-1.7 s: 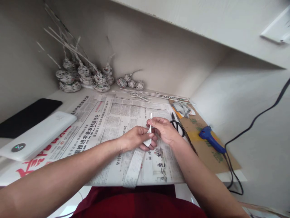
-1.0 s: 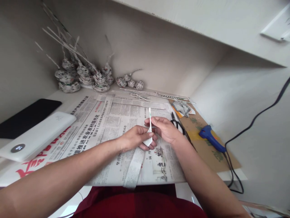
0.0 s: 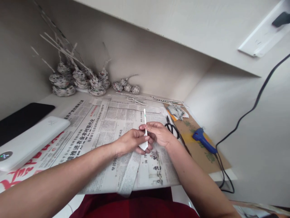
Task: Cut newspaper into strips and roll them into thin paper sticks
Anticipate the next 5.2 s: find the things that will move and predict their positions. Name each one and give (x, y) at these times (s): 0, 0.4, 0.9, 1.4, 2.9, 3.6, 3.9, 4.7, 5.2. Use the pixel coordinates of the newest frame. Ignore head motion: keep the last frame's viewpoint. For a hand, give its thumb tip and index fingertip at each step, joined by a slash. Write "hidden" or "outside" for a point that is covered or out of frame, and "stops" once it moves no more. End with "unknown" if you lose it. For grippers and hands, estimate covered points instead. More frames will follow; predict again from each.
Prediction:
newspaper strip rolled into a thin stick: (145, 140) (143, 136) (139, 126) (141, 126) (144, 132) (144, 130) stops
left hand: (152, 138)/(153, 143) (149, 131)/(151, 137) (145, 123)/(147, 130) (145, 124)/(147, 130) (149, 133)/(149, 138) (149, 133)/(149, 138) (149, 132)/(150, 137) (149, 134)/(150, 138) (150, 135)/(150, 139)
right hand: (145, 125)/(142, 129) (158, 113)/(156, 117) (177, 108)/(176, 110) (176, 104)/(181, 106) (144, 122)/(140, 125) (144, 121)/(140, 125) (144, 120)/(139, 125) (144, 121)/(143, 124) (146, 118)/(141, 122)

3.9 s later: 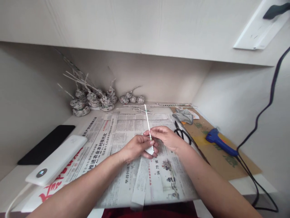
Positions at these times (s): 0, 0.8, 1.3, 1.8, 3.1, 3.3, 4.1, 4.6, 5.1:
newspaper strip rolled into a thin stick: (150, 139) (152, 138) (152, 139) (153, 138) (153, 137) (151, 134) (148, 130) (149, 132) (151, 131)
left hand: (156, 142)/(158, 147) (157, 143)/(158, 148) (157, 144)/(158, 149) (157, 145)/(159, 150) (157, 145)/(159, 150) (155, 140)/(157, 146) (153, 137)/(155, 141) (154, 140)/(156, 144) (156, 144)/(157, 149)
right hand: (149, 131)/(146, 135) (150, 131)/(149, 134) (152, 128)/(148, 132) (151, 131)/(151, 134) (151, 128)/(155, 133) (174, 115)/(172, 117) unknown

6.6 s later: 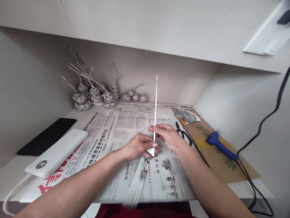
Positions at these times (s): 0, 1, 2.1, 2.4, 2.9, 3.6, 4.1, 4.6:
newspaper strip rolled into a thin stick: (155, 125) (154, 121) (156, 120) (157, 119) (159, 115) (160, 112) (161, 108) (162, 107)

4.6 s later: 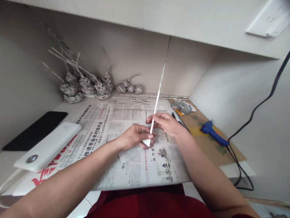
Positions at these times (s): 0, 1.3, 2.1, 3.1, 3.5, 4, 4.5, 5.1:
newspaper strip rolled into a thin stick: (158, 97) (161, 96) (164, 95) (161, 112) (163, 128) (172, 160) (170, 158) (159, 148)
left hand: (155, 137)/(156, 138) (155, 139)/(156, 138) (154, 139)/(156, 136) (106, 128)/(108, 125) (80, 123)/(84, 118) (110, 117)/(112, 108) (118, 105)/(120, 106) (108, 105)/(109, 106)
right hand: (152, 117)/(150, 120) (154, 116)/(150, 118) (157, 111)/(155, 115) (159, 110)/(156, 113) (158, 126)/(154, 127) (190, 164)/(181, 156) (184, 161)/(175, 154) (186, 176)/(187, 157)

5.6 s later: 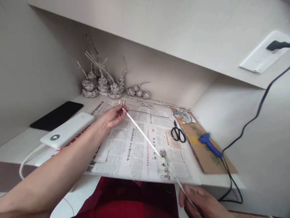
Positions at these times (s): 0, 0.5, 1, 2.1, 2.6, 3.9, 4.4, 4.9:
newspaper strip rolled into a thin stick: (156, 151) (155, 153) (154, 152) (154, 149) (154, 151) (150, 141) stops
right hand: (184, 182)/(181, 203) (181, 185)/(176, 205) (186, 190)/(183, 216) unknown

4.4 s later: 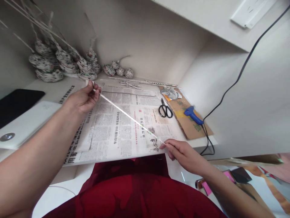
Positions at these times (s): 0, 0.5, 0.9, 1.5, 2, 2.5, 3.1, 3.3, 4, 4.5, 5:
newspaper strip rolled into a thin stick: (137, 123) (137, 123) (135, 122) (140, 127) (141, 122) (141, 123) (139, 124) (139, 128) (140, 132) (141, 132) (141, 128)
left hand: (90, 82)/(92, 83) (91, 82)/(93, 83) (90, 82)/(91, 82) (87, 81)/(88, 82) (85, 80)/(87, 81) (85, 80)/(87, 81) (86, 80)/(88, 81) (87, 80)/(88, 82) (95, 85)/(96, 84) (98, 86)/(98, 85) (103, 88)/(103, 87)
right hand: (167, 144)/(164, 150) (166, 145)/(165, 152) (166, 146)/(170, 155) (182, 158)/(181, 172) (187, 155)/(185, 163) (184, 155)/(183, 156) (179, 158)/(177, 159) (178, 161)/(181, 177) (173, 164)/(175, 179) (162, 153)/(166, 169) (157, 145)/(160, 158)

